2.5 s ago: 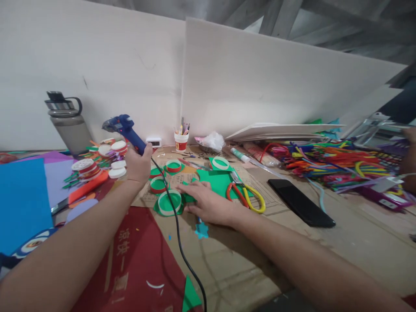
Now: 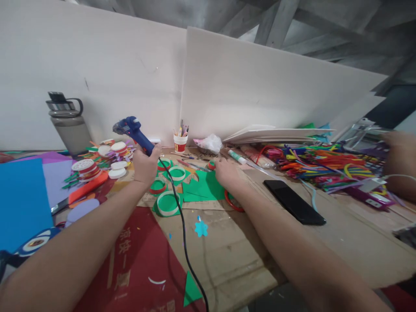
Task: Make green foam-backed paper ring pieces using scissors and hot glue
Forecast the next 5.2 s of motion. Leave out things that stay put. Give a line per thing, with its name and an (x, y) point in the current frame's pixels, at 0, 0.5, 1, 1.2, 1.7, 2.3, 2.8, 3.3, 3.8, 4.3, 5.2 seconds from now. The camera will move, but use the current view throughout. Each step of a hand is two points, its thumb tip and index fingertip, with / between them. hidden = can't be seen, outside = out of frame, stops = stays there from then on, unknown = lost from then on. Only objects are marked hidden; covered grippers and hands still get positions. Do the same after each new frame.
blue hot glue gun: (135, 133) (138, 135) (163, 137) (192, 149) (222, 152) (222, 153) (227, 153) (226, 153) (196, 172) (180, 177) (172, 181)
red paper ring with green foam backing: (213, 164) (178, 170) (177, 170) (178, 170) (179, 170) (181, 170) (181, 157) (172, 148) (164, 145) (158, 140) (174, 148)
left hand: (159, 143)/(153, 148) (162, 144)/(158, 150) (180, 153)/(175, 159) (197, 171)/(194, 173) (205, 176)/(203, 180) (177, 173)/(179, 175) (177, 155)/(176, 158) (171, 151)/(168, 150) (164, 148)/(159, 145) (159, 143)/(152, 143) (166, 156)/(172, 153)
right hand: (218, 166)/(214, 166) (186, 173)/(178, 169) (214, 171)/(211, 172) (204, 171)/(196, 167) (214, 164)/(210, 162) (214, 163)/(214, 164) (219, 161)/(219, 162) (218, 163)/(218, 161) (196, 181)/(194, 169) (188, 185)/(181, 173) (181, 191)/(180, 178)

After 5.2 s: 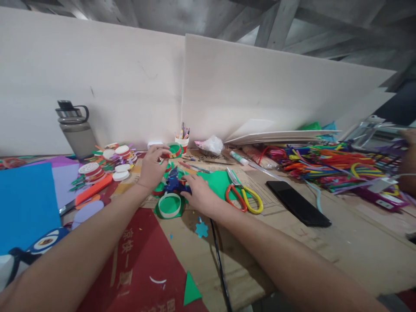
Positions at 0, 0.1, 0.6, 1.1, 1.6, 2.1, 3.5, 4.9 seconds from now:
blue hot glue gun: (174, 183) (181, 187) stops
red paper ring with green foam backing: (175, 151) (178, 153) (197, 162) (188, 163) (183, 163) (183, 163) (157, 150) (162, 150)
green foam scrap: hidden hidden hidden (204, 187) (206, 184) (207, 174) (205, 188) (205, 188)
left hand: (167, 158)/(173, 156) (169, 160)/(176, 159) (187, 172)/(197, 171) (189, 154)/(188, 155) (184, 155)/(182, 157) (183, 154)/(182, 157) (157, 148)/(152, 148) (163, 149)/(158, 147)
right hand: (182, 192)/(181, 180) (183, 187)/(182, 177) (200, 162)/(201, 161) (200, 163)/(198, 164) (208, 196)/(209, 186) (216, 175)/(218, 181) (202, 166)/(198, 168) (211, 164)/(207, 165)

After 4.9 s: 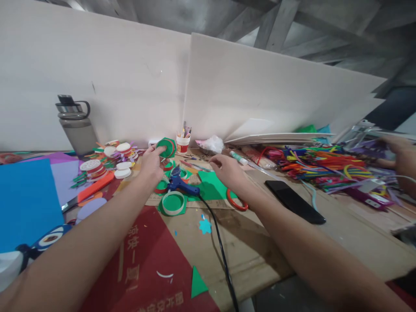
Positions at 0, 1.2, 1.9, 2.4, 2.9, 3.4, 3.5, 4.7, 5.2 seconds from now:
red and yellow scissors: (238, 195) (225, 153) (215, 176) stops
red paper ring with green foam backing: (166, 148) (176, 147) (187, 155) (189, 156) (189, 156) (189, 156) (189, 156) (191, 157) (192, 159)
left hand: (168, 147)/(162, 145) (176, 143)/(172, 141) (188, 149)/(186, 147) (191, 149)/(188, 148) (191, 149)/(188, 149) (192, 149)/(188, 149) (193, 149)/(188, 150) (199, 152)/(196, 150) (201, 153)/(198, 152)
right hand: (214, 163)/(210, 164) (214, 165)/(212, 148) (203, 177)/(199, 166) (203, 178)/(198, 168) (204, 178)/(199, 171) (203, 178)/(198, 173) (202, 178)/(198, 174) (204, 178)/(199, 171) (204, 178)/(199, 170)

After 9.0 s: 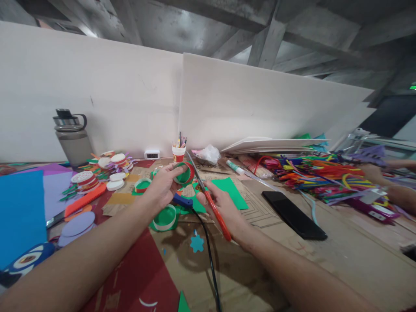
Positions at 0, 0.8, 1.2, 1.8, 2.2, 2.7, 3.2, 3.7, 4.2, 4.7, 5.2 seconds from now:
left hand: (190, 166)/(187, 165) (191, 167)/(188, 167) (192, 167)/(187, 167) (189, 166)/(187, 167) (195, 171)/(191, 170) (194, 171)/(191, 168) (195, 172)/(191, 170) (195, 172)/(191, 171) (193, 170)/(190, 171) (191, 170)/(188, 169) (195, 173)/(191, 171)

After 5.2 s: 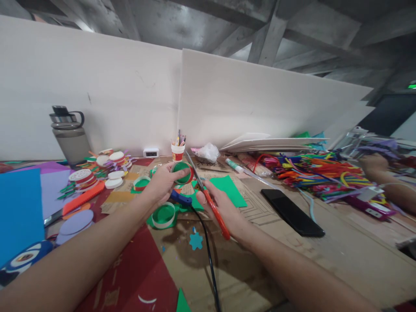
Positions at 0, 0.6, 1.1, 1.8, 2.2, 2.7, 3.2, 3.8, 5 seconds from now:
left hand: (194, 171)/(190, 169) (191, 169)/(188, 165) (189, 166)/(184, 162) (194, 169)/(188, 166) (193, 168)/(188, 166) (194, 169)/(189, 166) (194, 167)/(189, 167) (194, 168)/(189, 166) (184, 164)/(181, 161)

